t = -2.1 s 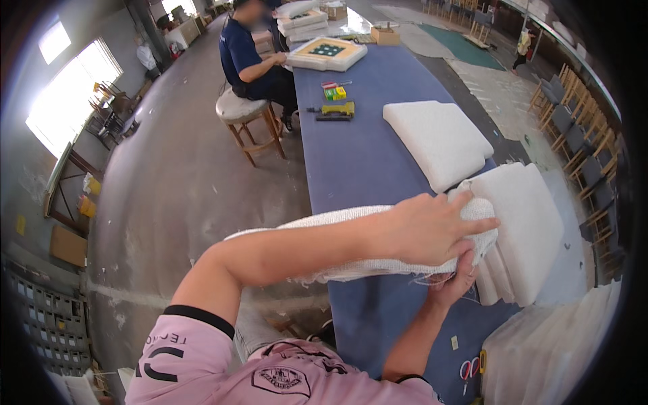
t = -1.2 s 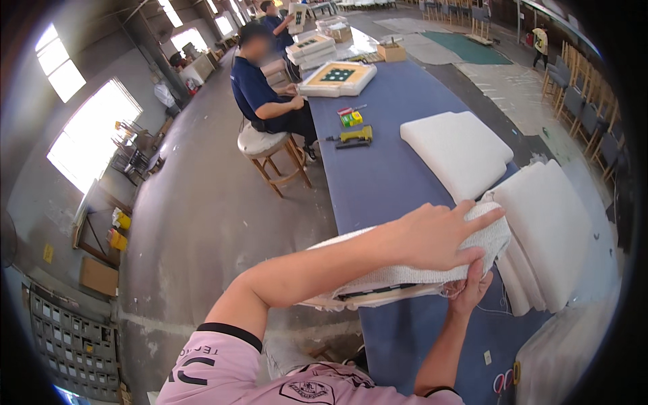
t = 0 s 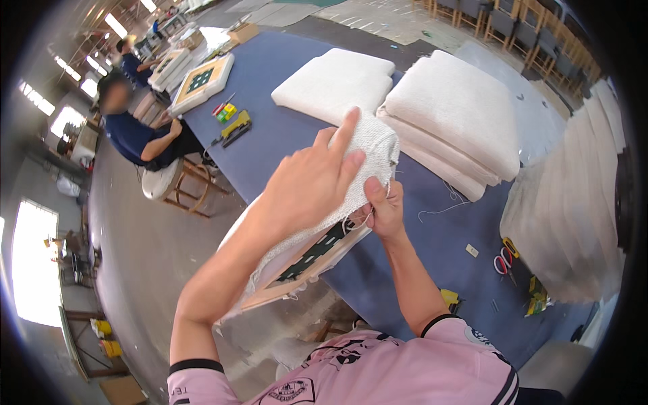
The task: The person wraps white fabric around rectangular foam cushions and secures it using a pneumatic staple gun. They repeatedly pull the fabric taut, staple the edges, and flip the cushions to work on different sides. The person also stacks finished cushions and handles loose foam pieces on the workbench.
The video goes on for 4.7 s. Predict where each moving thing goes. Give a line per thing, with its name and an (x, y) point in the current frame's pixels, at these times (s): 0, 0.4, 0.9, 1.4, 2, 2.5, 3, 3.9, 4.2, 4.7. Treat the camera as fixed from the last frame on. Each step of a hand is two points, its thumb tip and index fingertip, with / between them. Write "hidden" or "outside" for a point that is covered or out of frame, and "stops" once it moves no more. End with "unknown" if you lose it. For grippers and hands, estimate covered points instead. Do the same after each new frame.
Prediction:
white fabric-covered seat cushion with wooden frame: (309, 228) (330, 244) (315, 249) (303, 242) (308, 241) (308, 238) (304, 260) (311, 251) (317, 253) (301, 256)
yellow pneumatic staple gun: (449, 300) (449, 300) (441, 301) (449, 273) (418, 238) (416, 232) (412, 273) (388, 313) (377, 305) (365, 298)
left hand: (357, 157)/(346, 115) (367, 176)/(370, 122) (363, 161)/(351, 99) (365, 157)/(347, 97) (353, 168)/(356, 98) (354, 174)/(353, 95) (307, 232)/(280, 166) (342, 131)/(313, 117) (333, 144)/(318, 125) (320, 131)/(298, 112)
right hand: (372, 183)/(355, 193) (410, 251)/(411, 252) (431, 312)/(454, 299) (444, 271)/(450, 260) (391, 214)/(397, 191) (388, 209)/(395, 186) (403, 270)/(407, 259) (366, 291)/(376, 254) (351, 285)/(358, 245) (351, 277)/(351, 240)

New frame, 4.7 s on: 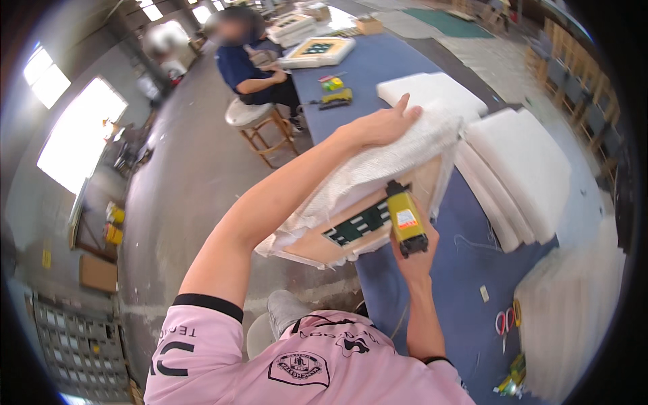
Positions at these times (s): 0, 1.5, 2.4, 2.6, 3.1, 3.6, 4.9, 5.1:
white fabric-covered seat cushion with wooden frame: (359, 197) (378, 194) (374, 198) (381, 201) (369, 197) (369, 190) (372, 197) (366, 191)
yellow pneumatic staple gun: (405, 220) (430, 180) (438, 197) (431, 188) (420, 198) (386, 230) (403, 203) (381, 227)
left hand: (417, 109)/(405, 95) (401, 157)/(421, 98) (400, 148)/(409, 115) (394, 156)/(413, 118) (387, 172)/(413, 116) (385, 135)/(382, 127) (373, 173)/(386, 116) (369, 135)/(364, 119)
right hand: (390, 229)/(405, 197) (415, 197)/(423, 173) (413, 203)/(422, 191) (411, 199)/(423, 184) (402, 214)/(413, 185) (376, 233)/(388, 199) (390, 220)/(408, 180) (373, 243)/(386, 199)

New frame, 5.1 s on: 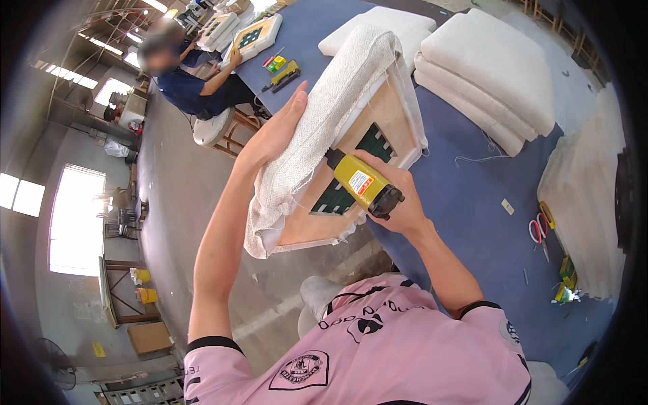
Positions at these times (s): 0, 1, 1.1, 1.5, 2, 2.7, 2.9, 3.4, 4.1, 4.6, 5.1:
white fabric-covered seat cushion with wooden frame: (334, 152) (334, 163) (336, 153) (328, 154) (325, 157) (337, 153) (331, 148) (322, 164) (330, 160) (330, 155) (317, 160)
yellow pneumatic staple gun: (362, 183) (371, 158) (365, 166) (355, 206) (360, 193) (361, 183) (357, 184) (376, 182) (348, 200) (345, 203) (360, 192)
left hand: (308, 95)/(302, 81) (319, 143)/(322, 85) (320, 147)/(323, 85) (290, 112)/(296, 104) (319, 140)/(305, 104) (312, 162)/(313, 105) (312, 161)/(310, 98) (295, 133)/(295, 117) (302, 174)/(304, 120) (305, 178)/(306, 118) (280, 154)/(285, 130)
right hand: (362, 202)/(354, 152) (360, 178)/(357, 133) (358, 181)/(353, 138) (351, 218)/(344, 173) (353, 211)/(347, 167) (353, 204)/(348, 154) (347, 201)/(345, 156) (357, 192)/(358, 153) (339, 211)/(339, 167) (343, 220)/(334, 171) (345, 206)/(345, 164)

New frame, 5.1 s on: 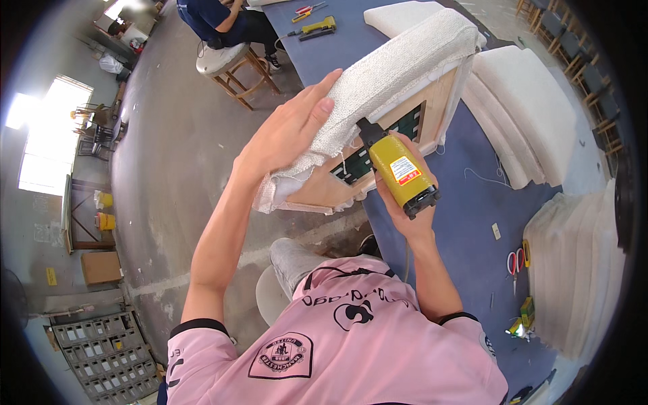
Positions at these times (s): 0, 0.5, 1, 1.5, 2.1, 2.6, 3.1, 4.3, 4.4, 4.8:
white fabric-covered seat cushion with wooden frame: (364, 119) (377, 123) (377, 119) (369, 120) (360, 120) (362, 126) (360, 128) (422, 186) (427, 184) (420, 127)
yellow pneumatic staple gun: (399, 170) (411, 186) (384, 180) (386, 183) (370, 182) (354, 197) (353, 206) (428, 246) stops
left hand: (329, 98)/(334, 75) (344, 135)/(361, 87) (333, 143)/(354, 80) (334, 137)/(327, 80) (323, 143)/(310, 82) (328, 145)/(320, 88) (327, 143)/(322, 87) (314, 261)/(312, 225) (316, 259)/(314, 226) (330, 177)/(315, 122)
right hand: (377, 179)/(394, 135) (380, 189)/(404, 142) (360, 187)/(374, 144) (363, 190)/(381, 140) (359, 188)/(369, 142) (350, 195)/(362, 150) (349, 202)/(364, 155) (522, 145)/(514, 131) (538, 140)/(530, 119) (488, 126)/(496, 117)

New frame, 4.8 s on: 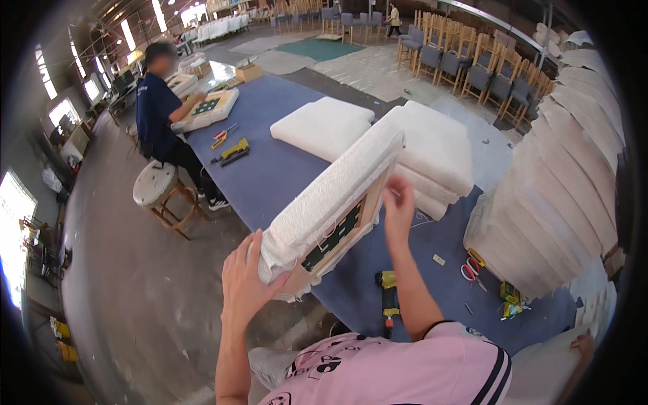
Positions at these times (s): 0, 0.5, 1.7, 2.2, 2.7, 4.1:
white fabric-covered seat cushion with wooden frame: (334, 213) (328, 218) (304, 211) (313, 207) (316, 214) (346, 213)
left hand: (281, 272)/(259, 233) (283, 281)/(266, 243) (270, 264)/(258, 232) (283, 282)/(247, 249) (287, 271)/(262, 230) (306, 277)/(275, 219)
right hand: (385, 188)/(390, 178) (293, 258)/(286, 285) (290, 250)/(306, 266) (296, 244)/(296, 261) (293, 250)/(301, 275) (313, 284)/(317, 292)

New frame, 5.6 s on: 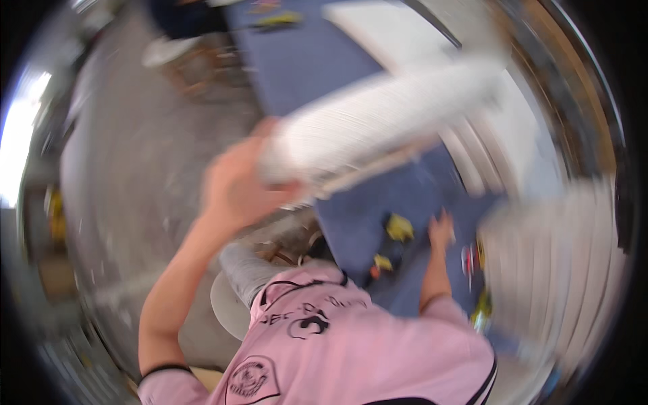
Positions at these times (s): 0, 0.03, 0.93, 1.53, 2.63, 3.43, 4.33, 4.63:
white fabric-covered seat cushion with wooden frame: (370, 127) (387, 138) (399, 154) (392, 168) (409, 148) (378, 146) stops
yellow pneumatic staple gun: (393, 241) (393, 241) (393, 241) (393, 241) (393, 241) (406, 251) (356, 209) (360, 204)
small beige cardboard piece: (455, 246) (455, 245) (415, 233) (271, 188) hidden (457, 269) stops
left hand: (313, 190)/(300, 132) (299, 190)/(287, 128) (331, 191)/(319, 118) (345, 206)/(315, 119) (329, 191)/(319, 118) (318, 160)/(302, 118) (313, 170)/(307, 122) (319, 173)/(307, 122)
right hand: (437, 239)/(451, 233) (437, 239)/(451, 234) (493, 217)/(498, 215) (344, 179)/(340, 160) (365, 204)/(376, 197) (392, 259)/(421, 250) (336, 234)/(354, 187) (339, 226)/(351, 189)

